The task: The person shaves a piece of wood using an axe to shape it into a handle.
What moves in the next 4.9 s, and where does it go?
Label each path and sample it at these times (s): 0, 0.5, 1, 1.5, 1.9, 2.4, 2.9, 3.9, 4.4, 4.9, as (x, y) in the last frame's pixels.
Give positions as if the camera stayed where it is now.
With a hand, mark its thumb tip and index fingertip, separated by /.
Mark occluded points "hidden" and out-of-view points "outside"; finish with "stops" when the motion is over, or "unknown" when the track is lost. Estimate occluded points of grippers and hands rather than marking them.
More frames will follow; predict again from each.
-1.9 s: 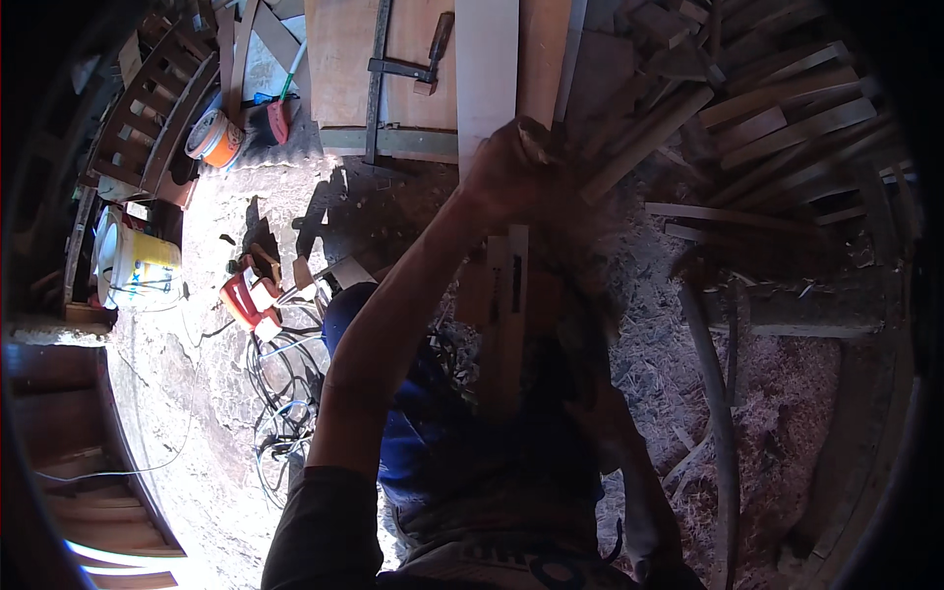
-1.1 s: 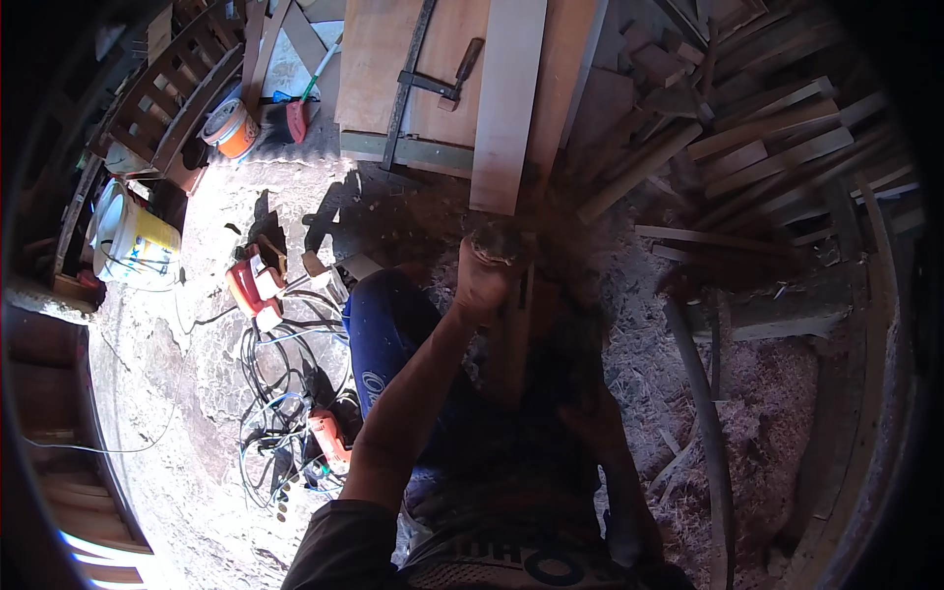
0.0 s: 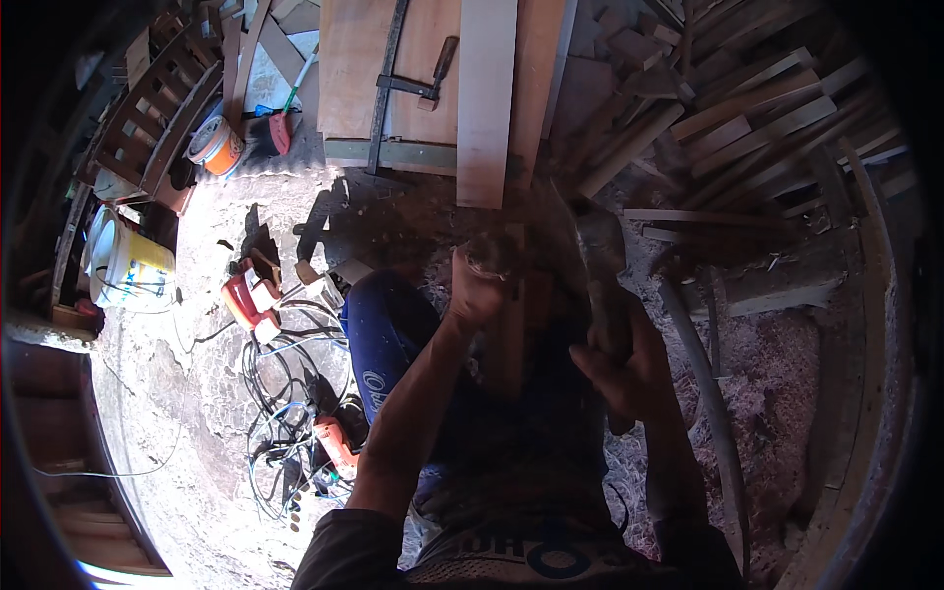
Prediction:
short-handled axe: (602, 280) (587, 274) (612, 247) (524, 286) (527, 262) (570, 322) (553, 338) (549, 340) (548, 340) (591, 313)
wooden-handled chisel: (491, 257) (511, 257) (504, 255) (496, 289) (501, 283) (504, 263) (494, 213) (482, 210) (495, 223) (499, 221)
left hand: (526, 258)/(522, 253) (540, 266)/(539, 251) (540, 268)/(538, 254) (528, 287)/(530, 266) (527, 285)/(527, 266) (536, 252)/(533, 245) (536, 216)/(531, 206) (521, 214)/(518, 212) (529, 228)/(524, 218) (532, 225)/(529, 222)
right hand: (577, 357)/(596, 290) (572, 356)/(587, 292) (587, 341)/(612, 257) (555, 338)/(560, 276) (582, 317)/(599, 257) (545, 379)/(564, 339) (531, 396)/(540, 362) (531, 398)/(543, 362) (533, 394)/(542, 361) (567, 379)/(583, 332)

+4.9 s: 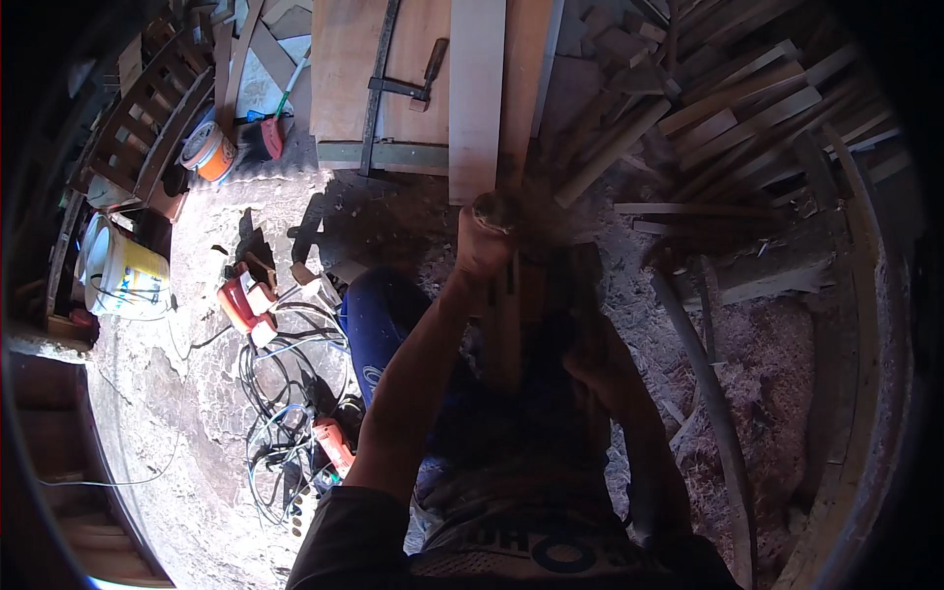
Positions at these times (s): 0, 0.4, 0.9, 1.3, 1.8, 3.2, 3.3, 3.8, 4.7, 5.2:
short-handled axe: (587, 302) (574, 198) (515, 229) (530, 202) (517, 232) (514, 211) (566, 110) (520, 230) (828, 129) (618, 83)
wooden-handled chisel: (494, 215) (494, 220) (488, 237) (493, 219) (491, 244) (482, 216) (489, 207) (490, 238) (492, 227) (478, 212)
left hand: (526, 218)/(524, 215) (529, 226)/(526, 210) (521, 217)/(520, 196) (530, 217)/(526, 199) (535, 222)/(534, 199) (523, 211)/(522, 198) (519, 210)/(516, 205) (530, 219)/(527, 206) (525, 227)/(522, 221) (517, 219)/(512, 211)
right hand: (566, 368)/(580, 322) (584, 283)/(602, 202) (553, 291)/(554, 227) (561, 283)/(571, 209) (557, 288)/(555, 223) (563, 282)/(563, 211) (595, 222)/(621, 128) (567, 292)/(569, 227) (635, 195)/(678, 106) (618, 218)/(653, 117)

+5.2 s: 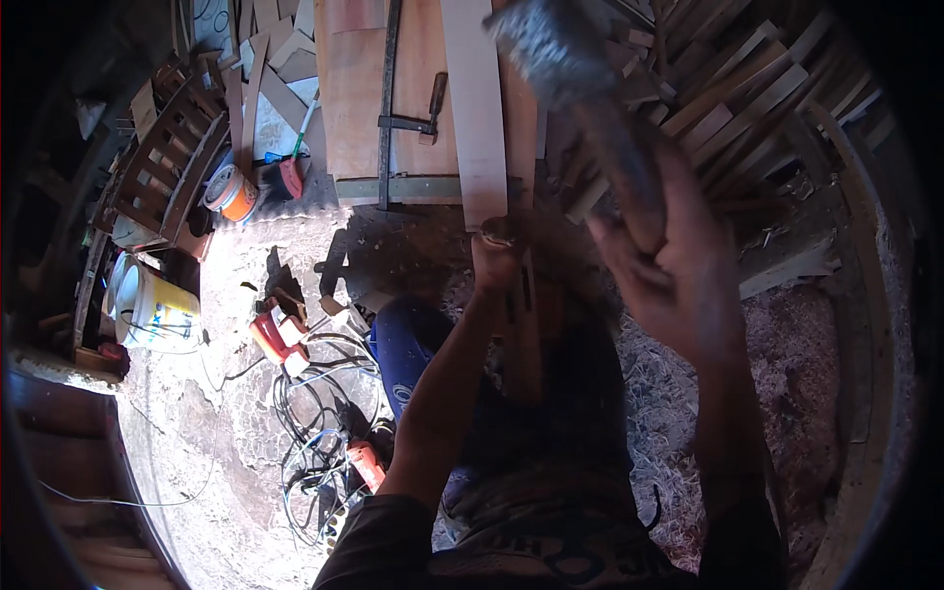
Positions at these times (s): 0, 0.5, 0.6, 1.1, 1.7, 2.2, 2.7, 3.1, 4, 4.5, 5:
short-handled axe: (593, 106) (537, 238) (541, 154) (592, 327) (592, 341) (591, 335) (588, 329) (585, 326) (586, 330) (588, 334) (596, 332)
wooden-handled chisel: (500, 235) (511, 262) (496, 225) (498, 209) (503, 204) (500, 172) (505, 222) (509, 227) (499, 217) (490, 223) (506, 223)
left hand: (536, 238)/(531, 231) (536, 252)/(536, 243) (526, 234)/(526, 227) (521, 216)/(520, 218) (521, 209)/(514, 206) (525, 176)/(519, 180) (542, 218)/(536, 214) (543, 224)/(540, 217) (530, 219)/(528, 219) (525, 221)/(523, 222) (535, 225)/(535, 222)
right hand: (609, 228)/(626, 133) (585, 297)/(584, 235) (579, 257)/(584, 187) (592, 365)/(607, 325) (591, 378)/(601, 345) (588, 383)/(601, 351) (583, 372)/(595, 342) (582, 369)/(592, 340) (583, 369)/(592, 339) (583, 368)/(595, 337) (591, 368)/(604, 339)

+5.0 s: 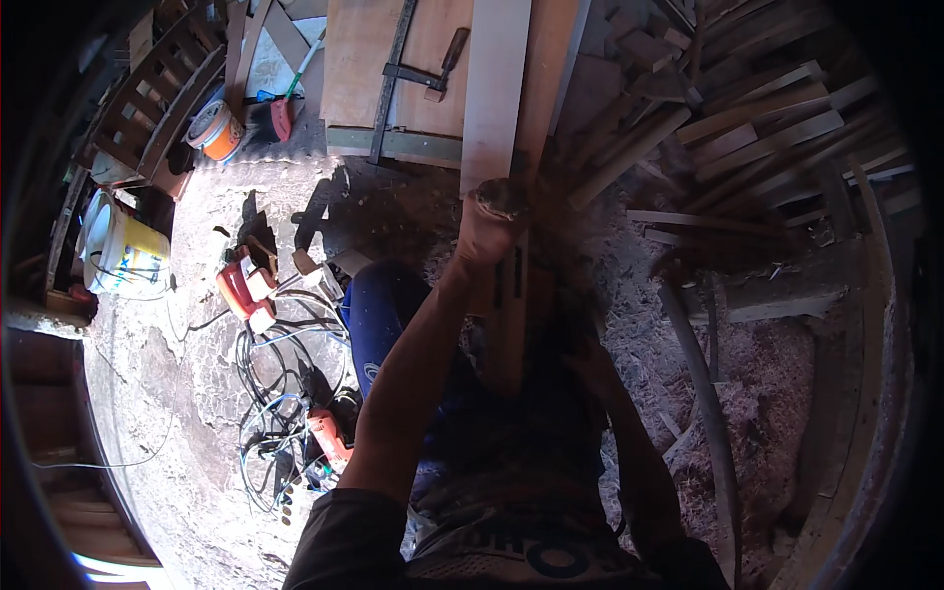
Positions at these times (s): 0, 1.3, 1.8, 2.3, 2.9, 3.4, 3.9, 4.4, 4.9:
short-handled axe: (572, 324) (539, 219) (525, 226) (556, 211) (534, 198) (522, 214) (829, 86) (596, 102) (520, 240)
wooden-handled chisel: (499, 202) (500, 219) (496, 241) (472, 206) (482, 205) (490, 228) (507, 195) (498, 187) (509, 252)
left hand: (531, 209)/(531, 205) (542, 217)/(536, 192) (542, 230)/(541, 206) (508, 206)/(504, 201) (529, 209)/(526, 192) (529, 212)/(528, 195) (539, 203)/(534, 191) (532, 195)/(529, 187) (545, 233)/(541, 222)
right hand: (563, 361)/(579, 332) (570, 290)/(581, 220) (569, 293)/(568, 228) (578, 295)/(597, 219) (560, 280)/(575, 203) (565, 262)/(567, 187) (664, 132)/(726, 38) (620, 226)/(645, 133) (566, 302)/(567, 247)

